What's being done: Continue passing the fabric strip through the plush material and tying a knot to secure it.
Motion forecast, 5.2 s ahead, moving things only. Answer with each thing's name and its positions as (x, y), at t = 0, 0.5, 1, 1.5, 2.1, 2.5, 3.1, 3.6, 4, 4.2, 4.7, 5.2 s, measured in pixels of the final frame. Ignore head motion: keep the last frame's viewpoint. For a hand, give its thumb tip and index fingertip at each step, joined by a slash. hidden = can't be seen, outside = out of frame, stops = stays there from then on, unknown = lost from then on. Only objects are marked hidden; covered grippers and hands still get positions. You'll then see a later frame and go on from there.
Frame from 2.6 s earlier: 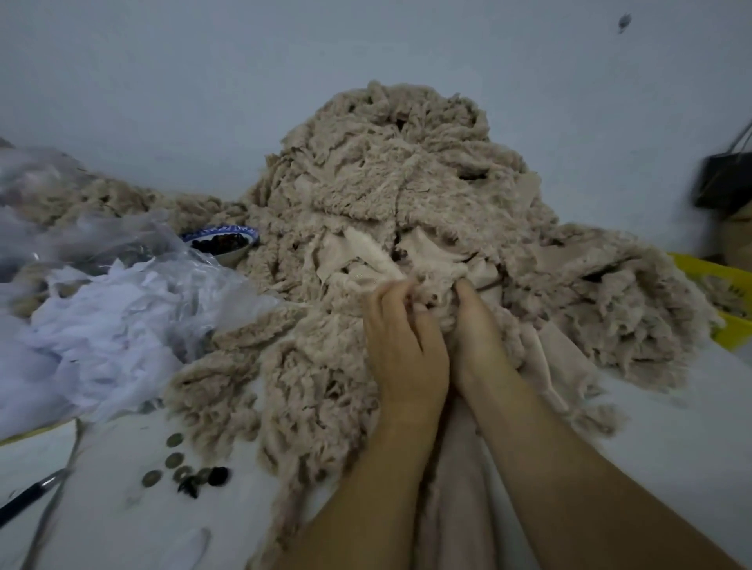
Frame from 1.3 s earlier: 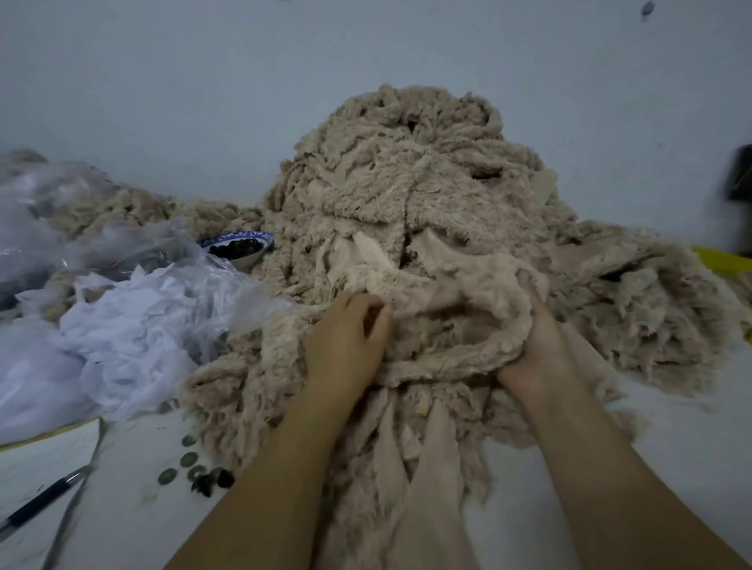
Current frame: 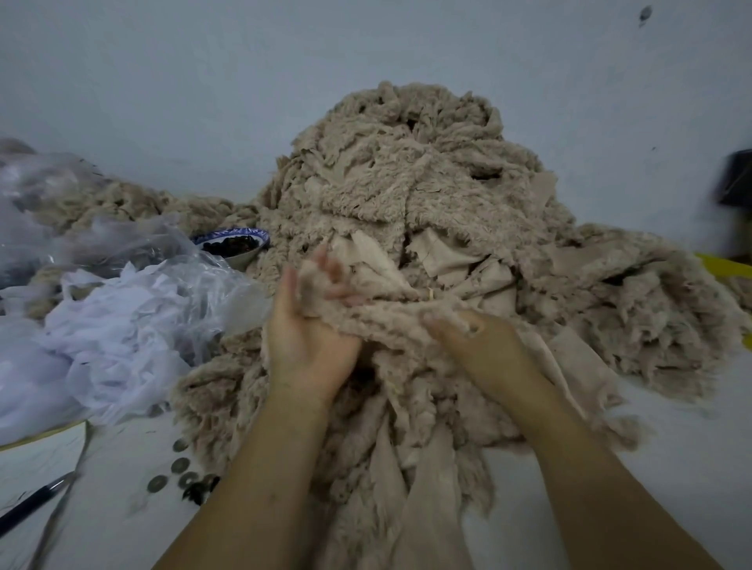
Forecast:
beige plush fabric piece: (397, 335) (454, 326) (405, 310) (374, 299) (401, 319) (402, 302) (397, 325) (400, 331) (401, 324) (404, 325) (408, 321) (437, 329)
left hand: (301, 260)/(340, 251) (369, 277)/(412, 276) (380, 292)/(410, 297) (296, 277)/(344, 255) (323, 275)/(368, 275) (377, 294)/(398, 287) (405, 290)/(423, 304) (324, 276)/(355, 280) (293, 273)/(321, 284) (293, 271)/(318, 295) (394, 274)/(409, 341) (395, 274)/(431, 295)
right hand: (424, 306)/(422, 329) (527, 265)/(505, 277) (388, 347)/(366, 334) (400, 322)/(401, 313) (467, 271)/(459, 288) (430, 284)/(430, 285) (414, 306)/(412, 306) (427, 301)/(421, 313) (439, 313)/(423, 300) (465, 294)/(448, 292) (436, 286)/(430, 288) (447, 297)/(430, 281)

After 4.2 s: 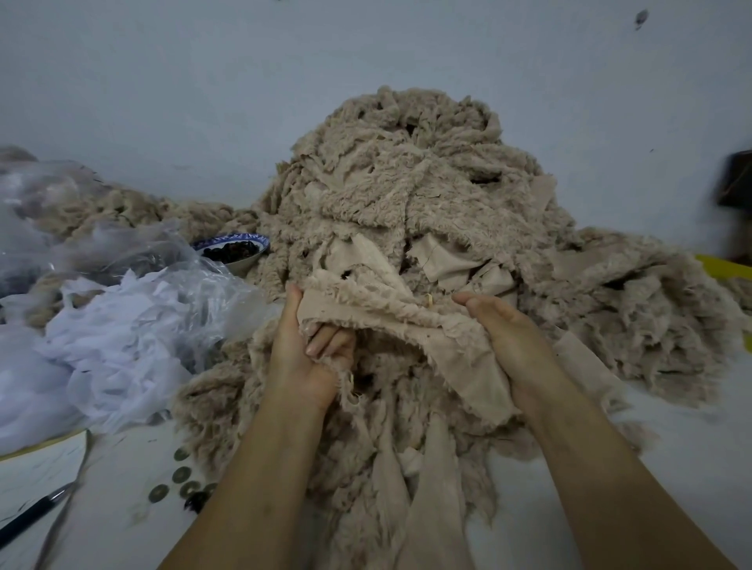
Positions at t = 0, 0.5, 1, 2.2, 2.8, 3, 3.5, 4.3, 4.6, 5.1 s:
beige plush fabric piece: (405, 331) (409, 327) (438, 335) (418, 312) (441, 348) (445, 339) (445, 336) (425, 328) (430, 339) (378, 318)
left hand: (293, 278)/(319, 303) (395, 280)/(411, 347) (396, 280)/(433, 301) (375, 290)/(413, 279) (388, 281)/(398, 323) (317, 282)/(336, 296) (481, 369)/(471, 371) (433, 324)/(442, 313) (397, 283)/(419, 284) (310, 277)/(344, 265)
right hand: (466, 299)/(449, 297) (437, 292)/(431, 294) (448, 303)/(431, 287) (448, 281)/(437, 294) (481, 285)/(460, 294) (520, 274)/(500, 288) (546, 279)/(520, 281) (432, 299)/(429, 309) (505, 302)/(510, 305) (398, 337)/(403, 356)

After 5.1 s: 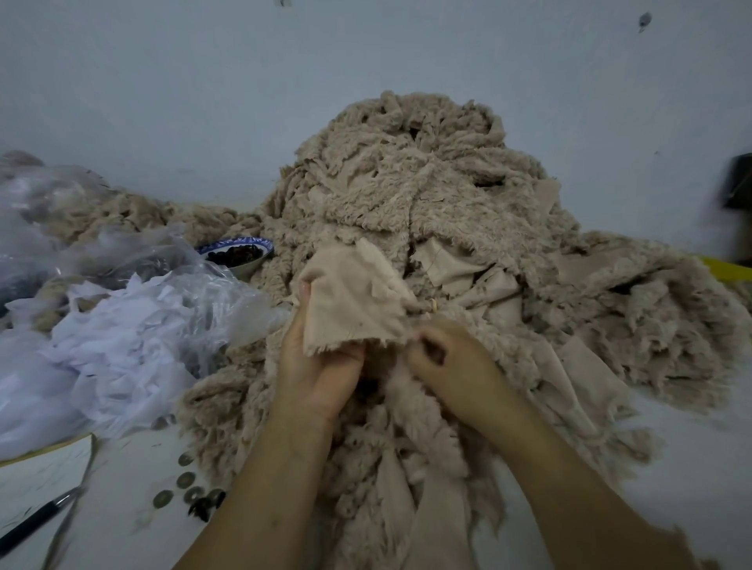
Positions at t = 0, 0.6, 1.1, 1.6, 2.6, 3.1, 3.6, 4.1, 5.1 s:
beige plush fabric piece: (382, 323) (427, 344) (423, 345) (424, 334) (430, 347) (422, 342) (398, 350) (412, 335) (394, 360)
left hand: (314, 282)/(348, 270) (388, 303)/(408, 308) (411, 299)/(437, 289) (360, 291)/(385, 299) (411, 305)/(424, 318) (405, 299)/(422, 310) (375, 301)/(399, 300) (394, 313)/(414, 315) (350, 318)/(374, 314)
right hand: (402, 342)/(407, 361) (426, 325)/(417, 314) (420, 305)/(403, 304) (482, 309)/(467, 312) (451, 308)/(440, 326) (441, 300)/(426, 328) (399, 331)/(415, 367) (423, 305)/(414, 316) (410, 329)/(420, 364)

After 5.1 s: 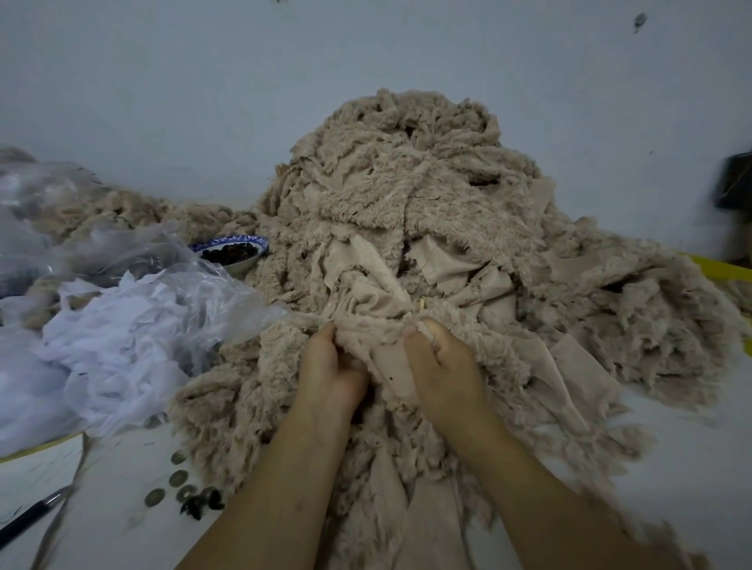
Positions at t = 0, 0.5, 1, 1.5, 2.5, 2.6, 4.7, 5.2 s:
beige plush fabric piece: (388, 358) (425, 364) (401, 345) (450, 324) (394, 331) (400, 334) (407, 333) (416, 342)
left hand: (345, 316)/(369, 312) (413, 321)/(438, 335) (387, 302)/(404, 309) (320, 282)/(372, 300) (334, 298)/(343, 292) (330, 294)/(341, 290) unknown
right hand: (404, 327)/(413, 362) (438, 310)/(414, 334) (359, 352)/(378, 340) (472, 285)/(450, 293) (404, 337)/(404, 344) (428, 322)/(420, 341) (427, 321)/(419, 276) (431, 306)/(415, 314)

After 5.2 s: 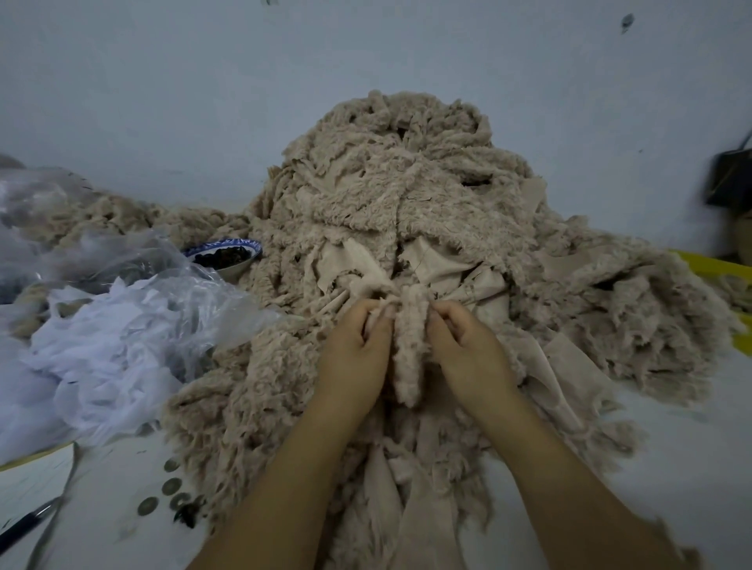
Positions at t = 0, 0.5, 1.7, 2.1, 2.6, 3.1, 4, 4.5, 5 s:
beige plush fabric piece: (409, 343) (442, 282) (557, 352) (544, 339) (516, 283) (432, 301) (436, 324) (423, 325) (406, 340)
small heap of beige plush pieces: (629, 313) (629, 313) (641, 285) (664, 272) hidden hidden hidden hidden hidden
left hand: (397, 291)/(417, 293) (415, 232)/(424, 224) (543, 306)/(549, 301) (560, 330)/(550, 321) (500, 223)/(506, 226) (371, 288)/(382, 278) (330, 310)/(342, 331) (412, 284)/(446, 303) (370, 298)/(394, 291)
right hand: (424, 306)/(409, 315) (466, 283)/(459, 289) (560, 299)/(543, 296) (570, 263)/(555, 251) (551, 222)/(510, 230) (494, 231)/(462, 259) (575, 285)/(563, 280) (407, 318)/(397, 271) (423, 335)/(417, 328)

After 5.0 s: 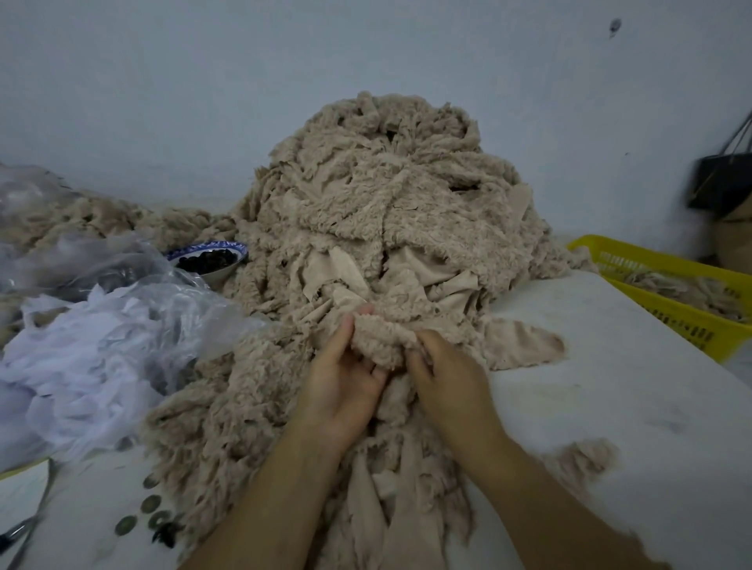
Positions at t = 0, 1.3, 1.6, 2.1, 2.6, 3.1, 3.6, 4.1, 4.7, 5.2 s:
beige plush fabric piece: (390, 353) (388, 348) (387, 355) (380, 363) (419, 353) (427, 351) (438, 338) (403, 334) (404, 342) (417, 347)
left hand: (354, 312)/(379, 304) (360, 316)/(375, 321) (310, 317)/(336, 319) (385, 320)/(410, 331) (412, 331)/(405, 366) (368, 320)/(369, 316) (428, 354)/(419, 366) (354, 304)/(394, 300) (335, 306)/(355, 297) (397, 315)/(397, 372)
right hand: (407, 347)/(402, 340) (399, 336)/(410, 370) (471, 302)/(489, 338) (394, 351)/(374, 314) (453, 316)/(430, 328) (478, 303)/(451, 315) (482, 297)/(469, 301) (450, 297)/(422, 292) (429, 332)/(441, 328) (469, 310)/(442, 322)

